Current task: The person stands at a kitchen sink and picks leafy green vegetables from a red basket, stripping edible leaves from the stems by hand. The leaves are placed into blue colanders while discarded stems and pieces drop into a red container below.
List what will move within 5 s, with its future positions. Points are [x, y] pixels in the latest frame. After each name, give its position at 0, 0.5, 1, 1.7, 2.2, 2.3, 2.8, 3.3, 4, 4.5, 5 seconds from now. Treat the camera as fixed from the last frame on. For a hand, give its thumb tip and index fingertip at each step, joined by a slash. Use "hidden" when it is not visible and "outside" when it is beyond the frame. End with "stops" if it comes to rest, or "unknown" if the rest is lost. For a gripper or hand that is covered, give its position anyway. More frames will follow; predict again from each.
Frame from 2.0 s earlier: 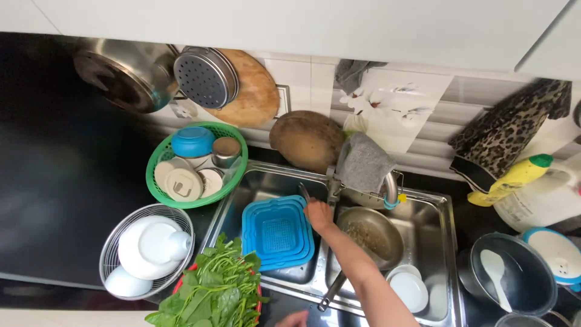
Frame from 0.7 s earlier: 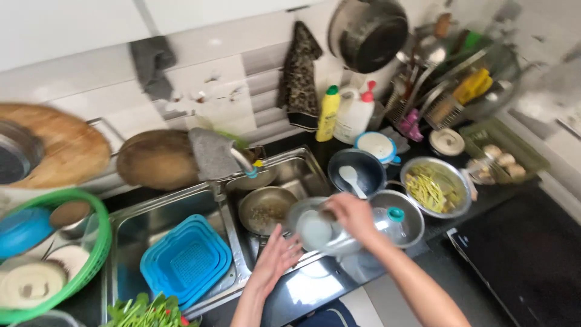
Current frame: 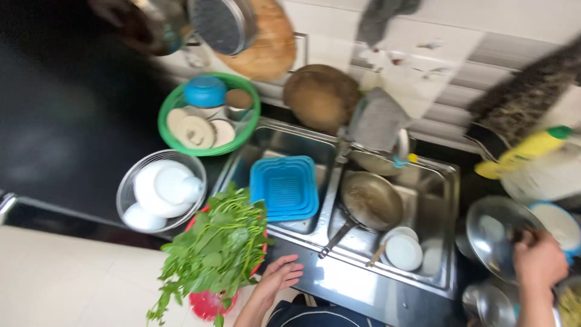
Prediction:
small blue plastic colander: [284, 188] [284, 188] [274, 184] [273, 184] [271, 178] [282, 177] [369, 267] [366, 279] [351, 276] stops
leafy green sprig: hidden hidden hidden hidden hidden hidden hidden [207, 210] [304, 256] [302, 256] [308, 244]
left hand: [291, 264]/[297, 258] [277, 266]/[282, 260] [273, 285]/[276, 278] [278, 284]/[280, 277] [275, 285]/[278, 278] [275, 280]/[277, 272] [239, 216]/[240, 207] [185, 185]/[185, 174] [295, 223]/[298, 216] [298, 224]/[301, 219] [293, 212]/[297, 209]
right hand: [522, 234]/[528, 235] [368, 208]/[372, 198] [286, 195]/[298, 182] [290, 191]/[296, 185] [291, 186]/[291, 185] [303, 189]/[303, 187] [393, 293]/[392, 286] [384, 310]/[385, 305] [311, 245]/[313, 233] [303, 228]/[301, 224] [331, 213]/[326, 214]

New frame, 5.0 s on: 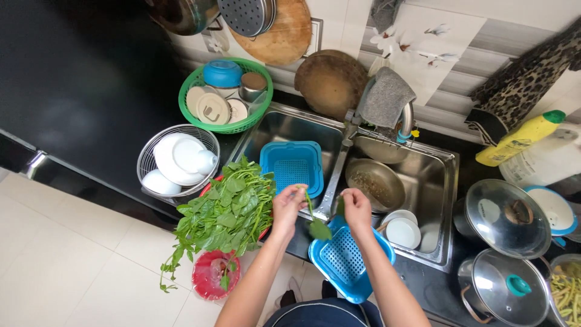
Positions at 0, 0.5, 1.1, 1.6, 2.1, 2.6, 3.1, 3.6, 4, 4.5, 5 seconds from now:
small blue plastic colander: [351, 257] [351, 257] [351, 257] [351, 257] [351, 257] [351, 257] [351, 257] [365, 260] [370, 261] [396, 275] [404, 269]
medium blue plastic colander: [291, 169] [291, 169] [291, 169] [291, 169] [291, 169] [291, 169] [294, 166] [299, 164] [303, 165] [332, 178] [349, 200]
leafy green sprig: [318, 221] [331, 241] [344, 246] [360, 260] [348, 247] [368, 243] [369, 244] [379, 244] [406, 272] [439, 306] [451, 299]
left hand: [305, 189]/[308, 188] [315, 211]/[316, 208] [337, 236]/[336, 234] [294, 231]/[292, 228] [302, 213]/[300, 211] [306, 184]/[304, 184] [310, 196]/[305, 190] [313, 177]/[312, 174] [315, 189]/[313, 181] [335, 206]/[336, 200] [342, 234]/[347, 227]
right hand: [341, 193]/[336, 195] [327, 218]/[325, 218] [358, 224]/[355, 223] [364, 229]/[360, 235] [342, 247]/[348, 242] [365, 250]/[371, 242] [362, 251]/[368, 245] [372, 249]/[375, 244] [405, 259]/[425, 251] [432, 290]/[443, 292] [399, 264]/[400, 255]

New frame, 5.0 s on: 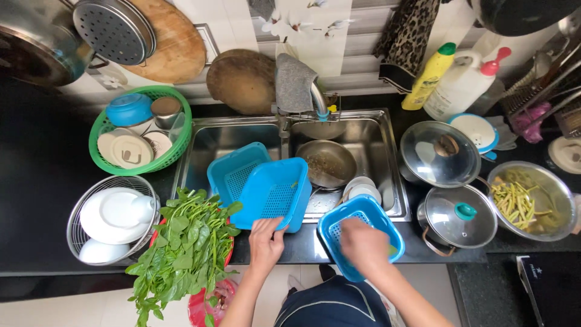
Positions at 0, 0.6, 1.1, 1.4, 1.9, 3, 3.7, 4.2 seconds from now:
medium blue plastic colander: [271, 195] [253, 187] [246, 229] [255, 245] [265, 234] [277, 232] stops
frying pan with black handle: [326, 163] [326, 163] [326, 163] [326, 163] [313, 167] [318, 167] stops
leafy green sprig: [389, 250] [319, 210] [287, 171] [285, 160] [292, 158] [368, 229] [359, 233] [359, 233]
leafy green sprig: hidden hidden hidden hidden hidden hidden [190, 249] [252, 259]
left hand: [283, 227]/[284, 220] [261, 231]/[263, 222] [261, 278]/[262, 265] [272, 289]/[272, 279] [287, 287]/[291, 268] [261, 256]/[250, 245] [186, 246]/[185, 240] [224, 219]/[231, 209]
right hand: [344, 234]/[344, 225] [288, 226]/[278, 217] [252, 183]/[255, 176] [246, 165]/[252, 158] [279, 164]/[282, 155] [349, 231]/[355, 219] [270, 248]/[267, 238] [258, 225]/[252, 224]

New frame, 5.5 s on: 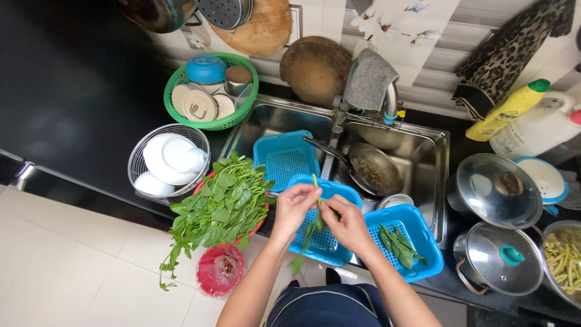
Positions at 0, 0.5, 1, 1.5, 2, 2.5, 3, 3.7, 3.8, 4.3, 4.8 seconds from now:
leafy green sprig: [311, 227] [330, 231] [323, 228] [395, 237] hidden hidden hidden hidden hidden hidden hidden
leafy green sprig: hidden hidden hidden hidden hidden [244, 197] [316, 217] [321, 228] [310, 227] [330, 224] [321, 219]
left hand: [314, 189]/[311, 189] [315, 193]/[316, 198] [306, 191]/[306, 194] [291, 204]/[280, 194] [239, 179]/[236, 173] [221, 169]/[221, 161] [309, 193]/[312, 188] [312, 197]/[315, 197] [312, 198]/[315, 198] [321, 201]/[327, 198] [321, 194]/[323, 190]
right hand: [321, 208]/[320, 205] [327, 198]/[321, 204] [324, 209]/[318, 209] [402, 205]/[398, 204] [371, 223]/[377, 209] [323, 215]/[319, 208] [314, 204]/[315, 194] [333, 202]/[326, 205] [326, 206]/[317, 208] [331, 204]/[326, 204] [331, 202]/[326, 202]

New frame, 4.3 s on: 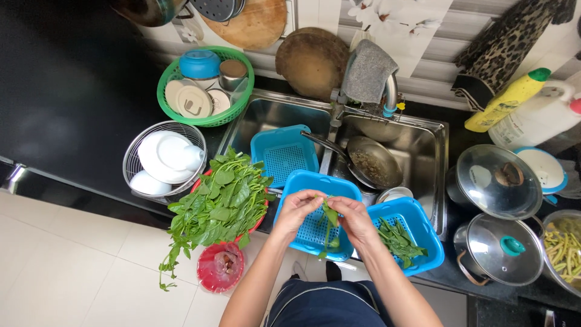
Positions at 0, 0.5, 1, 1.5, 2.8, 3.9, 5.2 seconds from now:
leafy green sprig: [330, 223] [321, 218] [352, 202] [383, 234] hidden hidden hidden
leafy green sprig: hidden hidden hidden [222, 173] [315, 231] [311, 212] hidden
left hand: [321, 200]/[326, 197] [320, 193]/[322, 189] [317, 203]/[314, 196] [221, 165]/[219, 164] [309, 216]/[310, 213] [318, 205]/[320, 205] [230, 174]/[234, 165]
right hand: [331, 203]/[325, 203] [331, 201]/[325, 201] [365, 188]/[358, 188] [387, 221]/[392, 212] [319, 209]/[319, 208] [322, 215]/[320, 213] [349, 222]/[348, 212]

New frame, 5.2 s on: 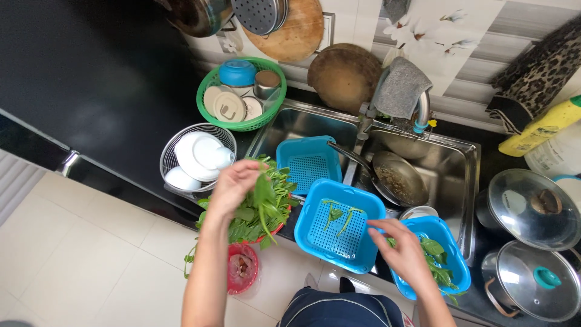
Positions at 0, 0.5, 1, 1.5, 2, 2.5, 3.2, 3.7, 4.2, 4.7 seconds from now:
leafy green sprig: [264, 198] [331, 228] [332, 238] [329, 234] [308, 229] [303, 228] [318, 221] [325, 220] [325, 220] hidden
leafy green sprig: hidden hidden hidden hidden hidden hidden hidden hidden [255, 194] [311, 221]
left hand: [259, 173]/[263, 165] [327, 209]/[328, 206] [336, 214]/[340, 214] [336, 212]/[343, 211] [320, 209]/[327, 208] [313, 202]/[319, 199] [318, 201]/[323, 197] [299, 196]/[295, 187] [252, 181]/[250, 176] [302, 203]/[307, 194]
right hand: [371, 231]/[370, 221] [337, 209]/[337, 205] [351, 206]/[351, 202] [353, 201]/[353, 199] [378, 199]/[372, 202] [366, 210]/[357, 211] [368, 216]/[356, 216] [364, 225]/[363, 215] [352, 231]/[348, 225] [331, 216]/[328, 206]

